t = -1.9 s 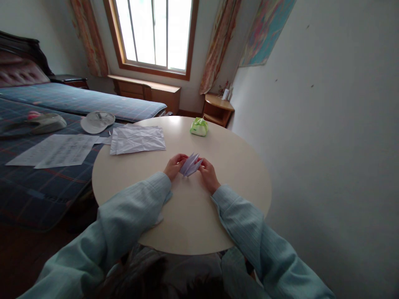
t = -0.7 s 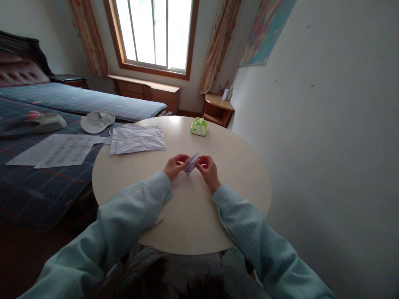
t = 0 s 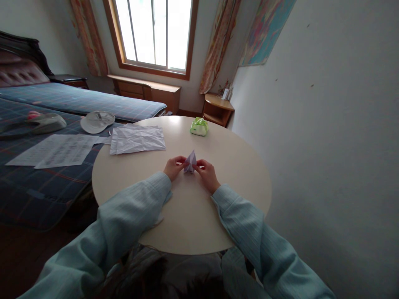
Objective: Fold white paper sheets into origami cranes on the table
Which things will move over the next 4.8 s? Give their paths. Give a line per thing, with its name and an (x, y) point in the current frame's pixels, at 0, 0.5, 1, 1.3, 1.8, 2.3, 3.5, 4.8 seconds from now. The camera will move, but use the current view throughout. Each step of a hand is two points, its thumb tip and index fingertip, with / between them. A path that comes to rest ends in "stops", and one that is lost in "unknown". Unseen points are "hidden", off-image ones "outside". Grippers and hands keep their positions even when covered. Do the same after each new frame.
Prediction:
right hand: (193, 164)/(193, 166) (195, 163)/(195, 165) (197, 162)/(196, 164) (193, 164)/(195, 166) (197, 161)/(199, 163) (200, 159)/(201, 161) (195, 163)/(196, 161) (193, 165)/(192, 165)

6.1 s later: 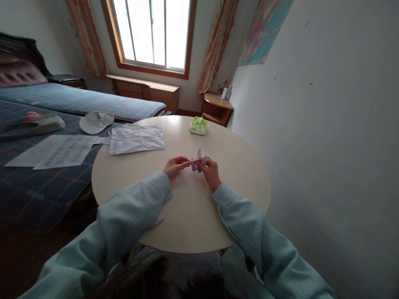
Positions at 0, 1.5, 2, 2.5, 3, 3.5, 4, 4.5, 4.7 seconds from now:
white paper origami crane: (196, 164) (193, 167) (193, 167) (194, 166) (191, 164) (190, 163) (189, 161) (191, 159) (190, 156)
left hand: (191, 163)/(189, 163) (192, 164)/(189, 158) (192, 164)/(187, 160) (192, 166)/(189, 163) (189, 162)/(186, 162) (185, 161)/(182, 161) (185, 158)/(181, 158) (187, 157)/(186, 154) (184, 155)/(184, 154)

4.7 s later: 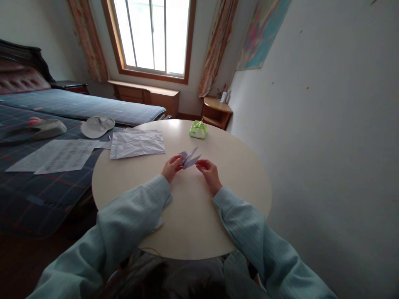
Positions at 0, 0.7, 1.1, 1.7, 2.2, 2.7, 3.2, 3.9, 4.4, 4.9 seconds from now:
white paper origami crane: (190, 159) (197, 170) (197, 170) (195, 168) stops
left hand: (184, 158)/(184, 157) (193, 168)/(192, 167) (194, 172)/(192, 170) (191, 169)/(191, 165) (192, 170)/(192, 166) (190, 168)/(192, 164) unknown
right hand: (197, 165)/(197, 162) (203, 160)/(203, 161) (203, 160)/(204, 157) (201, 161)/(199, 158) (201, 162)/(198, 158) (198, 165)/(196, 159) (202, 164)/(197, 164) (200, 169)/(193, 166) (198, 168)/(191, 166) (200, 171)/(195, 173)

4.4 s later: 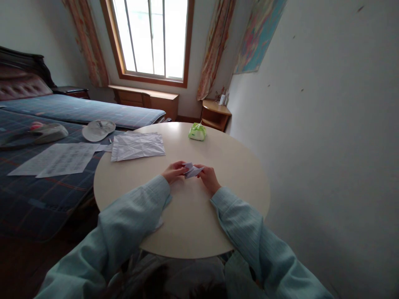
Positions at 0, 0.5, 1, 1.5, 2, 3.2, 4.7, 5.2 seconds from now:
right hand: (197, 170)/(190, 169) (199, 173)/(194, 175) (199, 170)/(197, 173) (197, 167)/(197, 173) (196, 169)/(197, 173) (196, 171)/(201, 174) stops

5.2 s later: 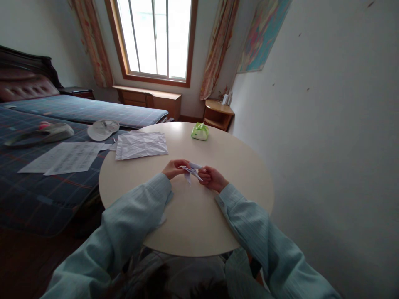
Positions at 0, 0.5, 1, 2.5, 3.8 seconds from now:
white paper origami crane: (192, 171) (189, 159) stops
left hand: (191, 172)/(189, 169) (187, 162)/(183, 159) (188, 163)/(184, 161) (185, 166)/(186, 159) (189, 166)/(187, 161)
right hand: (200, 169)/(206, 172) (202, 162)/(200, 169) (197, 165)/(193, 173) (198, 167)/(199, 168) (195, 169)/(194, 168)

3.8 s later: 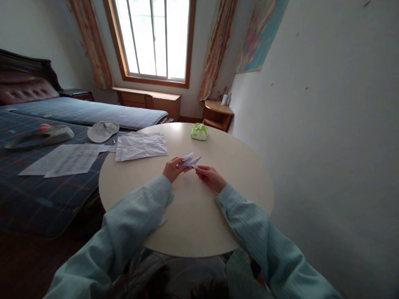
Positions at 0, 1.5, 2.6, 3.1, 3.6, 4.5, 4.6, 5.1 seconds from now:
right hand: (195, 170)/(194, 168) (194, 173)/(191, 169) (196, 169)/(193, 169) (198, 169)/(194, 170) (198, 170)/(195, 173) (198, 170)/(196, 173) (198, 170)/(195, 171) (201, 166)/(198, 160)

